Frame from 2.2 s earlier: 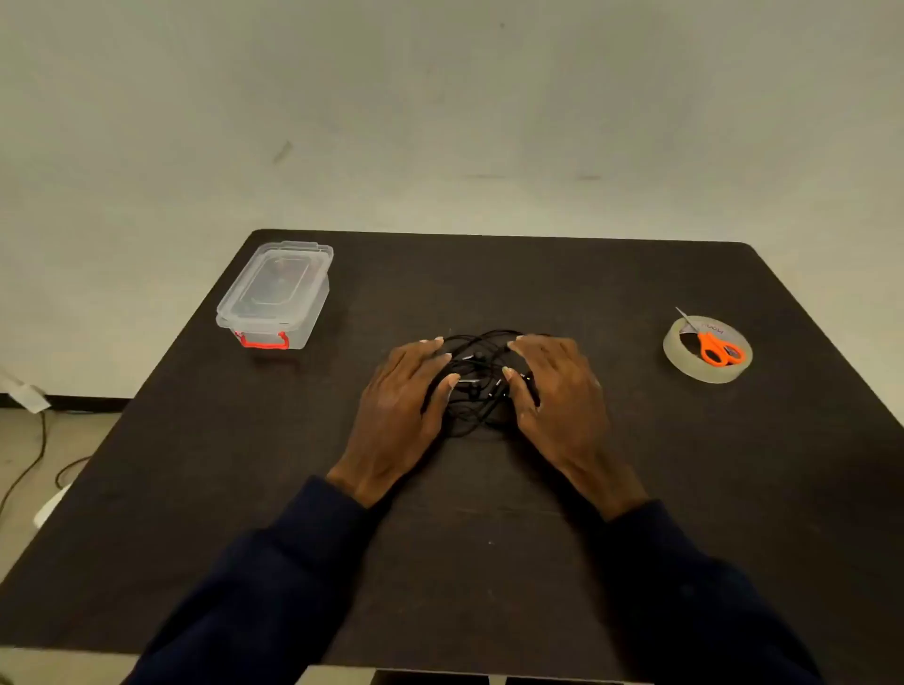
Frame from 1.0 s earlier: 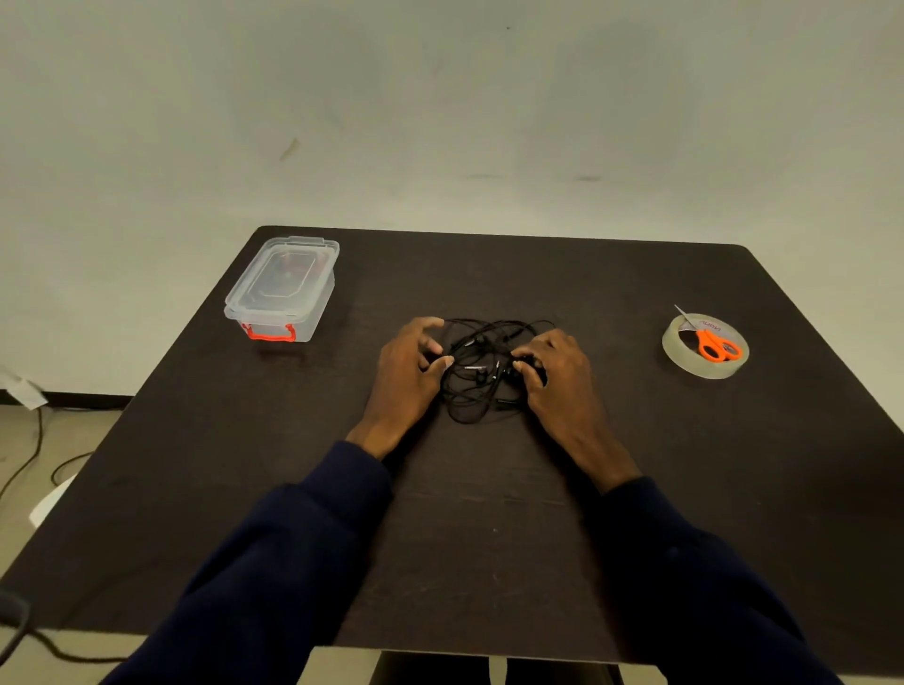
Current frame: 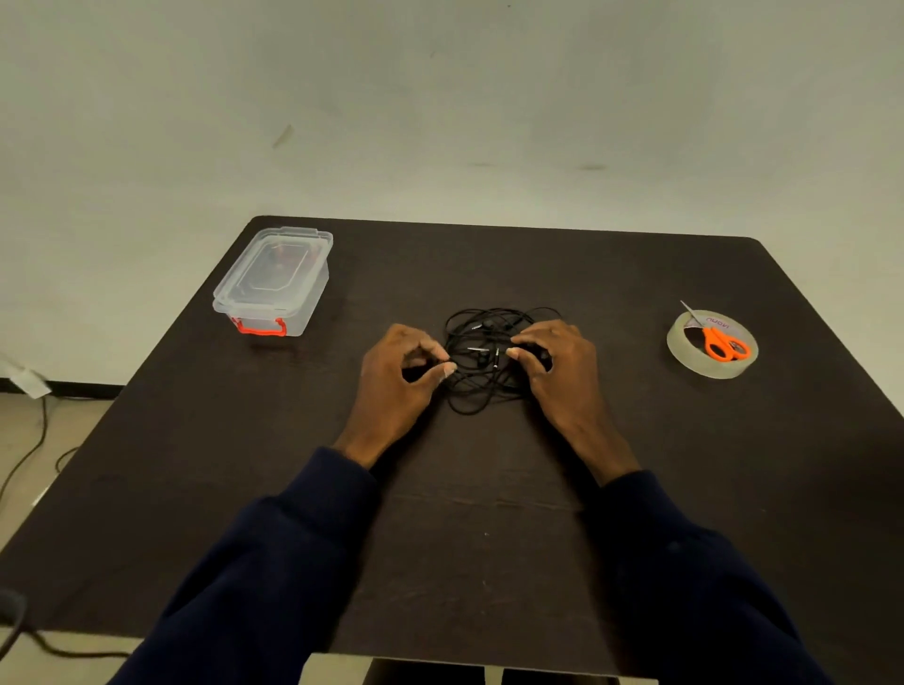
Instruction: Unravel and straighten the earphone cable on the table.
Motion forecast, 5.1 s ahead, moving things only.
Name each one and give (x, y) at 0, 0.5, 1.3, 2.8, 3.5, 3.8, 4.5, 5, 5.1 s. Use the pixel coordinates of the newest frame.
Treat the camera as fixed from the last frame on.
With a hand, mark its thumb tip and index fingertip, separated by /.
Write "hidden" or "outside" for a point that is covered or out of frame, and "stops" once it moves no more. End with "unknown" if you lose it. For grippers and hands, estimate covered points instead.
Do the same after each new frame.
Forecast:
black wired earphones: (483, 362) (500, 354) (491, 353) (476, 294) (504, 388) (489, 430) (496, 441) (505, 455) (508, 460)
black wired earphones: (487, 350) (516, 353) (501, 349) (459, 445) stops
left hand: (453, 365)/(444, 358) (463, 386)/(457, 366) (459, 383)/(458, 365) (410, 221)/(478, 254) (421, 400)/(442, 374) (395, 446)/(450, 407) (452, 390)/(476, 387) (444, 378)/(475, 391) (460, 373)/(484, 387)
right hand: (514, 350)/(516, 339) (561, 336)/(552, 326) (531, 355)/(527, 337) (499, 330)/(484, 308) (499, 330)/(500, 331) (478, 394)/(479, 392) (551, 427)/(522, 410) (574, 474)/(551, 445) (566, 485)/(550, 453)

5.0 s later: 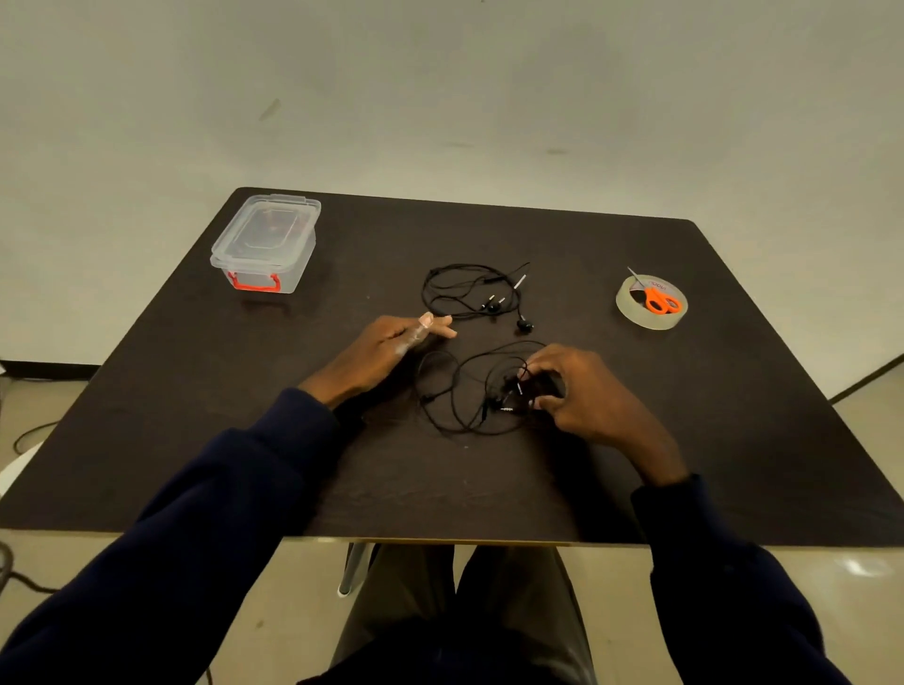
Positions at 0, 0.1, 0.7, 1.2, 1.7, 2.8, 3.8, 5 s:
black wired earphones: (480, 390) (482, 393) (465, 387) (478, 381) (462, 394) (462, 357) (402, 367) (467, 359)
left hand: (429, 320)/(455, 335) (443, 316)/(462, 333) (458, 403)/(467, 341) (428, 368)/(456, 353) (364, 299)/(403, 320) (330, 393)/(347, 370) (370, 346)/(393, 356) (359, 395)/(368, 375)
right hand: (538, 402)/(519, 380) (531, 410)/(518, 386) (499, 379)/(493, 384) (572, 273)/(554, 268) (423, 318)/(420, 312) (492, 313)/(481, 314) (405, 341)/(389, 284) (449, 319)/(446, 317)

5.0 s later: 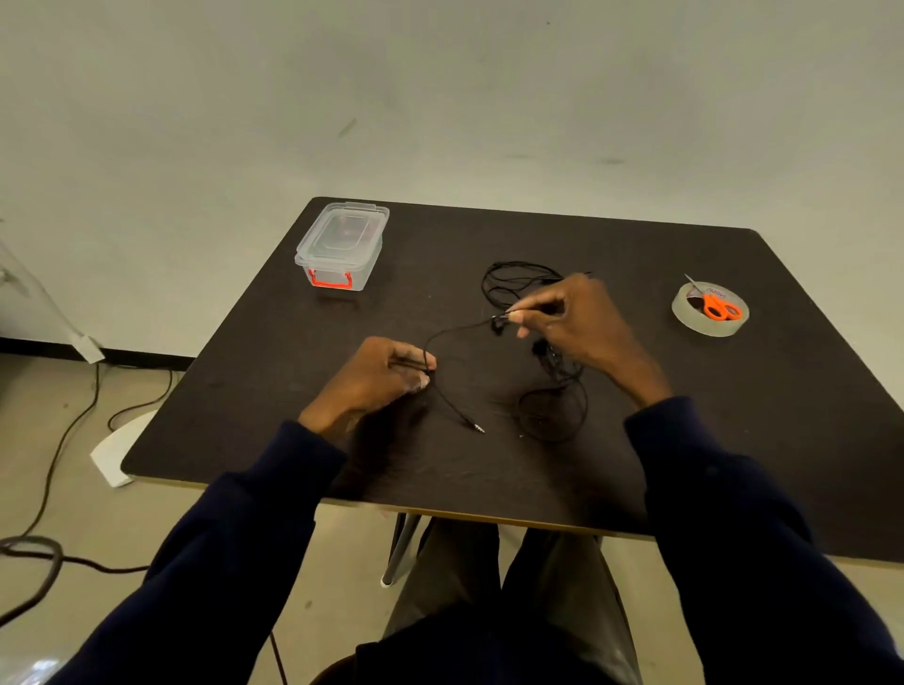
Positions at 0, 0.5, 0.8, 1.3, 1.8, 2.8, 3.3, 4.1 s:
black wired earphones: (525, 353) (521, 379) (507, 350) (506, 358) (470, 353) (471, 354) (481, 361) (472, 353)
left hand: (423, 383)/(431, 365) (475, 347)/(484, 333) (405, 321)/(417, 334) (497, 334)/(505, 319) (401, 320)/(409, 332) (398, 317)/(406, 309) (473, 320)/(480, 322) (431, 338)/(462, 283)
right hand: (511, 315)/(507, 313) (475, 334)/(476, 336) (535, 335)/(538, 341) (503, 319)/(499, 320) (551, 351)/(553, 354) (524, 332)/(524, 334) (494, 321)/(495, 322) (475, 320)/(474, 319)

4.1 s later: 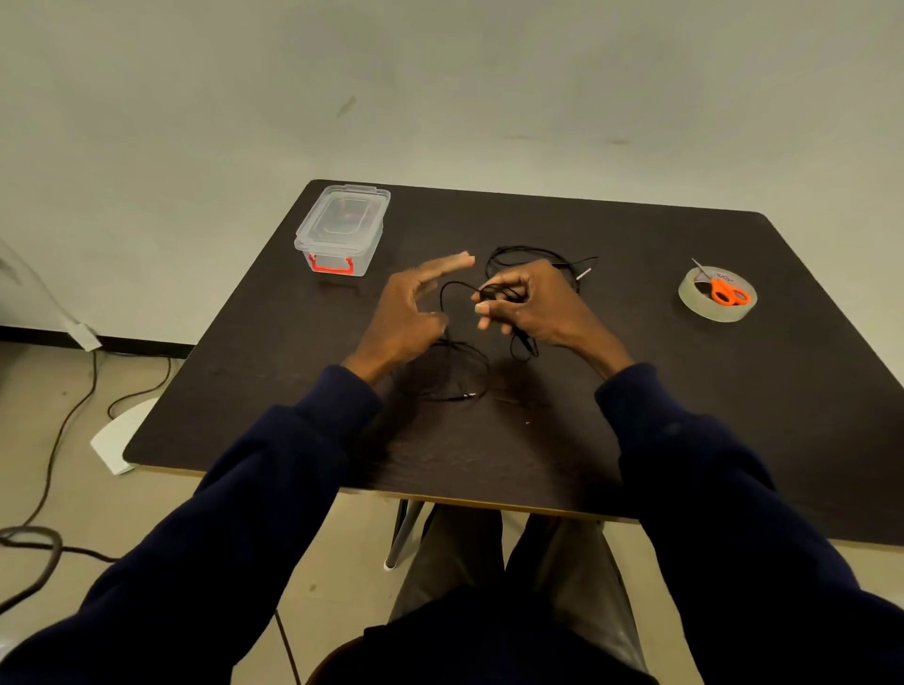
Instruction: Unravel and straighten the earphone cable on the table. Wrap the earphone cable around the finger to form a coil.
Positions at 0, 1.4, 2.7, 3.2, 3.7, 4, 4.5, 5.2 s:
black wired earphones: (477, 339) (449, 345) (451, 347) (462, 358) (461, 355) (454, 358) (437, 334) (470, 363)
left hand: (436, 324)/(467, 267) (398, 281)/(405, 299) (386, 272)/(396, 292) (473, 317)/(482, 295) (460, 319)/(476, 291) (420, 324)/(438, 292) (433, 397)/(435, 384) (418, 320)/(438, 307)
right hand: (480, 305)/(479, 304) (544, 307)/(551, 317) (529, 302)/(524, 312) (481, 295)/(481, 307) (508, 319)/(503, 308) (507, 332)/(505, 302) (451, 397)/(442, 378) (506, 333)/(481, 302)

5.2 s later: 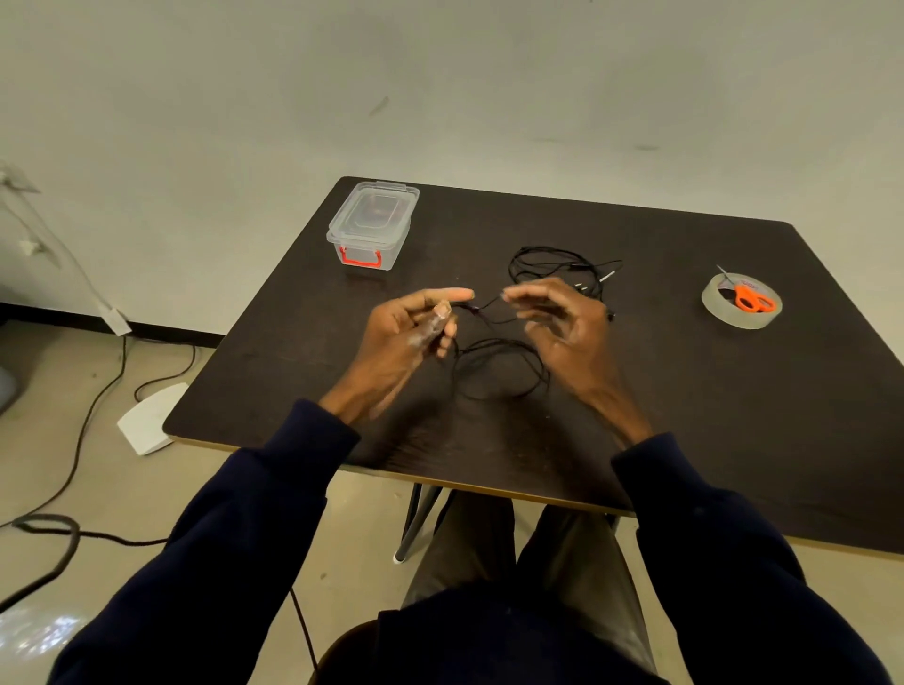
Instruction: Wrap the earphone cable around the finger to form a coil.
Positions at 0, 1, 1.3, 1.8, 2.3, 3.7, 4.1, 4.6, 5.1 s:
black wired earphones: (494, 356) (511, 342) (512, 343) (488, 324) (501, 344) (510, 334) (485, 296) (506, 318) (485, 293)
left hand: (447, 311)/(466, 300) (487, 297)/(509, 305) (491, 272)/(530, 283) (478, 209)/(509, 188) (494, 271)/(519, 290) (507, 255)/(526, 281) (481, 205)/(509, 191) (501, 266)/(535, 312) (468, 215)/(510, 223)
right hand: (530, 328)/(508, 297) (511, 271)/(502, 274) (515, 269)/(504, 271) (490, 327)/(474, 323) (515, 298)/(511, 289) (532, 244)/(524, 259) (490, 319)/(471, 324) (528, 243)/(522, 242) (494, 318)/(478, 327)

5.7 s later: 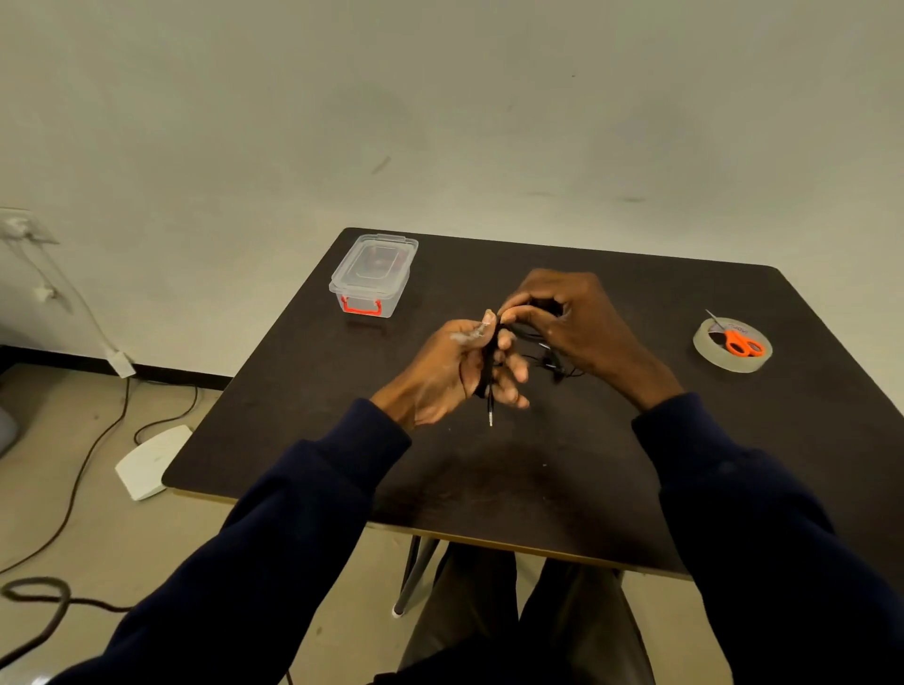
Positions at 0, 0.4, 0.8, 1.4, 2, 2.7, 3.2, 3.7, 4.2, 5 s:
black wired earphones: (490, 364) (475, 330) (478, 355) (500, 359) (501, 370) (506, 387) (508, 388) (508, 388) (522, 393) (517, 396)
left hand: (495, 318)/(505, 355) (468, 283)/(496, 281) (483, 302)/(510, 353) (504, 301)/(532, 307) (504, 315)/(549, 356) (517, 356)/(521, 380) (514, 347)/(507, 383) (517, 349)/(524, 392) (523, 357)/(535, 386) (511, 367)/(522, 388)
right hand: (507, 312)/(503, 313) (483, 362)/(470, 376) (498, 349)/(496, 354) (502, 348)/(489, 372) (517, 356)/(511, 356) (534, 356)/(515, 359) (523, 375)/(516, 373) (524, 371)/(519, 375) (539, 377)/(534, 378) (558, 361)/(554, 355)

